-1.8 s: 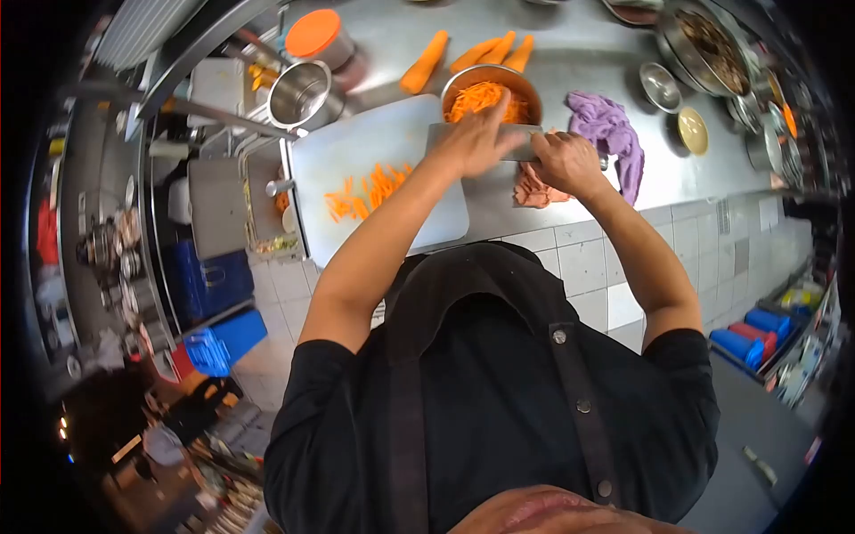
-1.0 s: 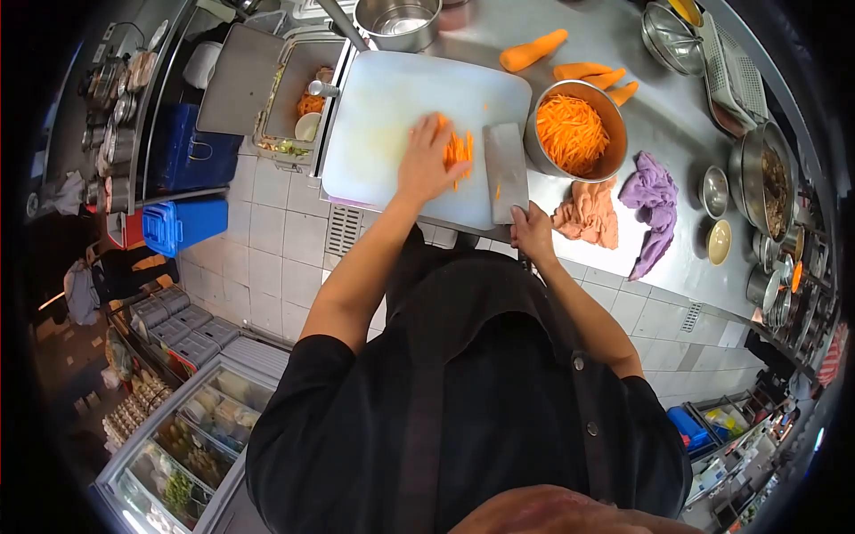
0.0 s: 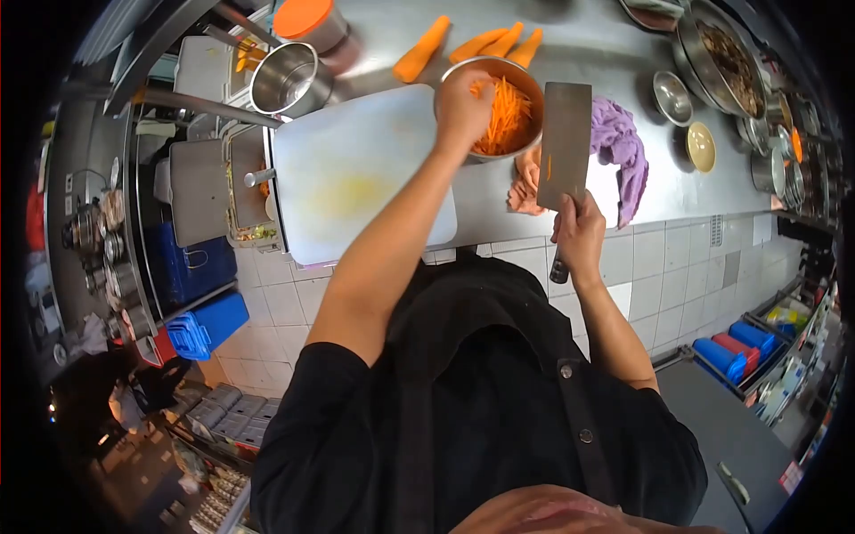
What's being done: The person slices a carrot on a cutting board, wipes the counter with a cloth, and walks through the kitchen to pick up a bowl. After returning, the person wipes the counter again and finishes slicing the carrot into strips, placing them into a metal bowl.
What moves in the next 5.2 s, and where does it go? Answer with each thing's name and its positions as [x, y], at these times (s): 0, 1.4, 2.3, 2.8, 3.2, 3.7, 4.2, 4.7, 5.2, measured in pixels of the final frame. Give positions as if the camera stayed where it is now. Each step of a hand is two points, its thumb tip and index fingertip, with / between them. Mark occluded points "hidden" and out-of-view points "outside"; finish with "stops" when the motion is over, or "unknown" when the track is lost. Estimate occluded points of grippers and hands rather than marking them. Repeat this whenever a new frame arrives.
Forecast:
steel cleaver: [565, 144] [583, 167] [394, 169] [394, 167] [430, 151] [528, 128] [382, 184] [354, 188] [350, 196]
large peeled carrot: [422, 49] [422, 42] [306, 208] [297, 222] [297, 222] [297, 222] [316, 207] [303, 202] [293, 192]
metal-handled utensil: [259, 176] [259, 176] [259, 176] [250, 139] stops
left hand: [488, 86]/[484, 80] [420, 66]/[405, 54] [274, 194]/[256, 180] [250, 149]/[245, 140] [342, 204]/[346, 172] [413, 143]/[421, 113] [312, 209]/[317, 190] [312, 199]/[317, 179] [343, 209]/[339, 201]
right hand: [566, 194]/[562, 198] [580, 216]/[577, 226] [417, 214]/[426, 210] [413, 213]/[423, 211] [432, 202]/[433, 213] [519, 183]/[517, 186] [405, 226]/[419, 229] [373, 228]/[385, 231] [371, 239]/[381, 243]

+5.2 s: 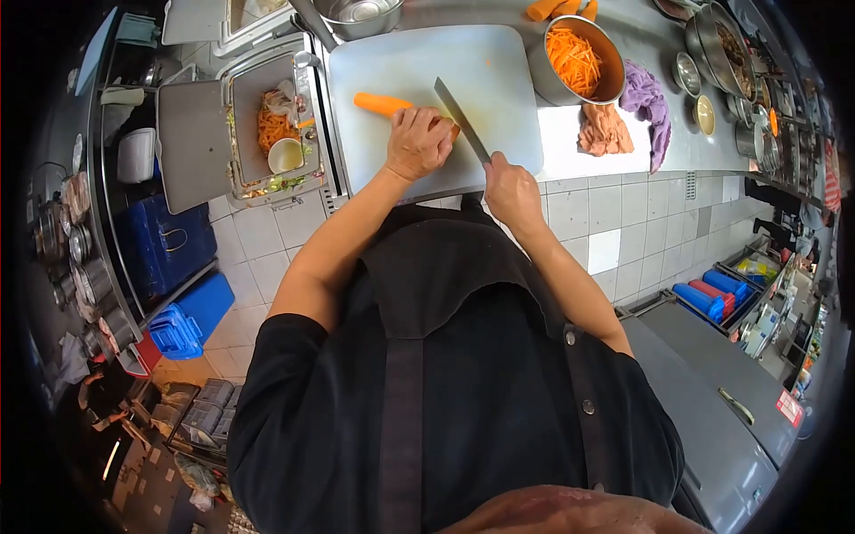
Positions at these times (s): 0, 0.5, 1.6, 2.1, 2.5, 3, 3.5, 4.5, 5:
steel cleaver: [462, 120] [466, 133] [451, 119] [465, 132] [439, 106] [457, 128] [459, 129] [437, 112] [458, 135]
right hand: [488, 166]/[498, 171] [496, 182]/[507, 187] [481, 166]/[491, 170] [495, 181]/[507, 184] [465, 148]/[475, 151] [485, 176]/[496, 178] [490, 179]/[503, 183] [464, 157]/[474, 159] [487, 182]/[501, 186]

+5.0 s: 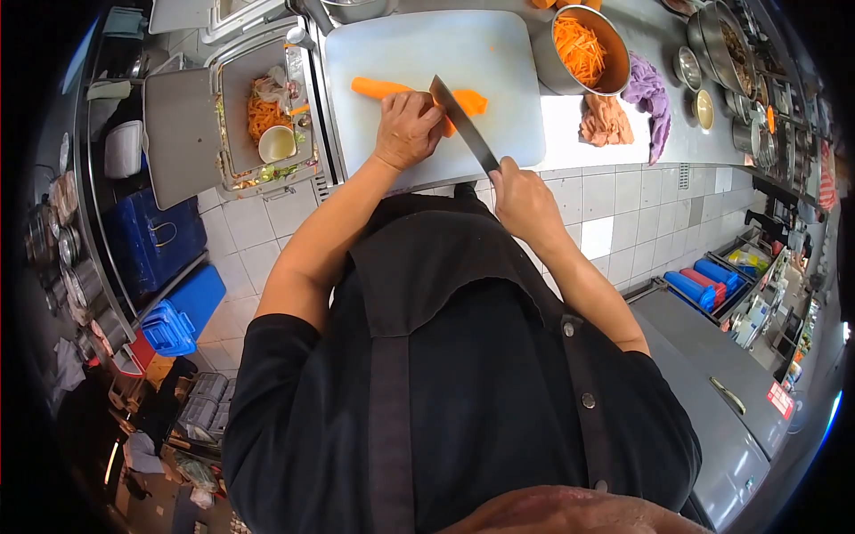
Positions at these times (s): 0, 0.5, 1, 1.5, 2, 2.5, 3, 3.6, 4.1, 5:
steel cleaver: [464, 124] [432, 86] [449, 104] [458, 126] [467, 132] [447, 112] [462, 130] [443, 106] [455, 120] [442, 103]
right hand: [493, 173]/[507, 177] [457, 132]/[469, 134] [474, 150]/[488, 153] [484, 168]/[495, 171] [497, 184]/[511, 189] [470, 155]/[483, 159] [488, 181]/[502, 185] [467, 153]/[479, 155] [482, 169]/[495, 174] [467, 144]/[479, 148]

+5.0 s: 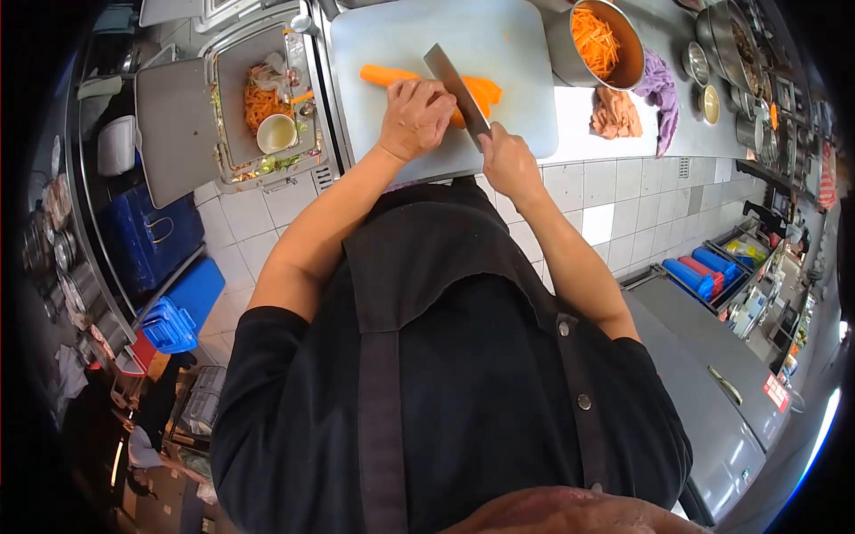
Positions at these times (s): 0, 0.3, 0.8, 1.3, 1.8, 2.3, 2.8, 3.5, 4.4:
steel cleaver: [457, 93] [477, 122] [458, 99] [461, 115] [476, 127] [444, 87] [462, 111] [454, 100] [451, 97]
right hand: [484, 137]/[495, 140] [502, 176]/[514, 181] [479, 148]/[491, 152] [481, 158]/[493, 161] [501, 181]/[513, 187] [468, 137]/[480, 140] [483, 159]/[495, 163] [473, 148]/[485, 152] [470, 146]/[482, 150]

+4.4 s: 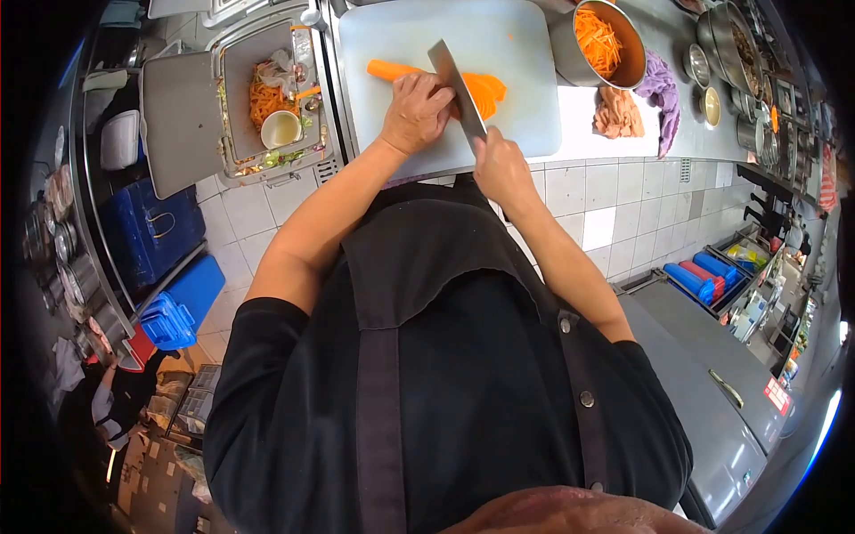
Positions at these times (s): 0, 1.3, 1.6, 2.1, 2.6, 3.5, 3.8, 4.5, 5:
steel cleaver: [457, 92] [451, 86] [471, 114] [445, 84] [463, 103] [458, 100] [438, 78] [433, 74] [435, 85]
large peeled carrot: [397, 72] [390, 69] [390, 70] [385, 67] [383, 66] [380, 66] [376, 66] stops
left hand: [448, 104]/[451, 93] [438, 98]/[443, 88] [438, 100]/[444, 89] [433, 97]/[439, 87] [435, 96]/[441, 84] [431, 93]/[437, 83] [428, 93]/[432, 81] [425, 91]/[429, 80] [420, 88]/[424, 78]
right hand: [475, 140]/[487, 144] [472, 132]/[485, 135] [494, 164]/[507, 168] [468, 128]/[479, 128] [487, 151]/[499, 153] [477, 142]/[491, 148] [461, 123]/[472, 124] [453, 122]/[466, 124] [457, 131]/[468, 131]

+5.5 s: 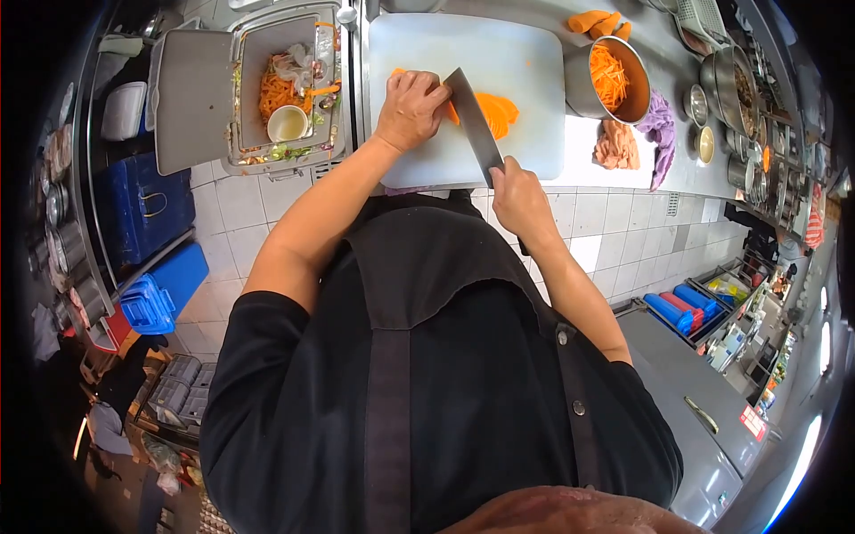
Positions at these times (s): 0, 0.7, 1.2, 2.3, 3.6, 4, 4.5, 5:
steel cleaver: [474, 124] [471, 120] [442, 84] [460, 108] [452, 103] [426, 81] stops
large peeled carrot: [399, 73] [399, 73] [438, 101] [434, 99] [429, 97] [421, 92] [419, 93] hidden
left hand: [441, 104]/[447, 92] [438, 101]/[443, 90] [431, 97]/[435, 91] [427, 95]/[432, 83] [416, 94]/[425, 81] [412, 92]/[418, 82] stops
right hand: [494, 170]/[504, 175] [493, 166]/[503, 166] [460, 129]/[472, 132] [483, 149]/[495, 152] [478, 142]/[490, 144] [449, 127]/[461, 128] [445, 126]/[457, 128] [450, 136]/[456, 135]

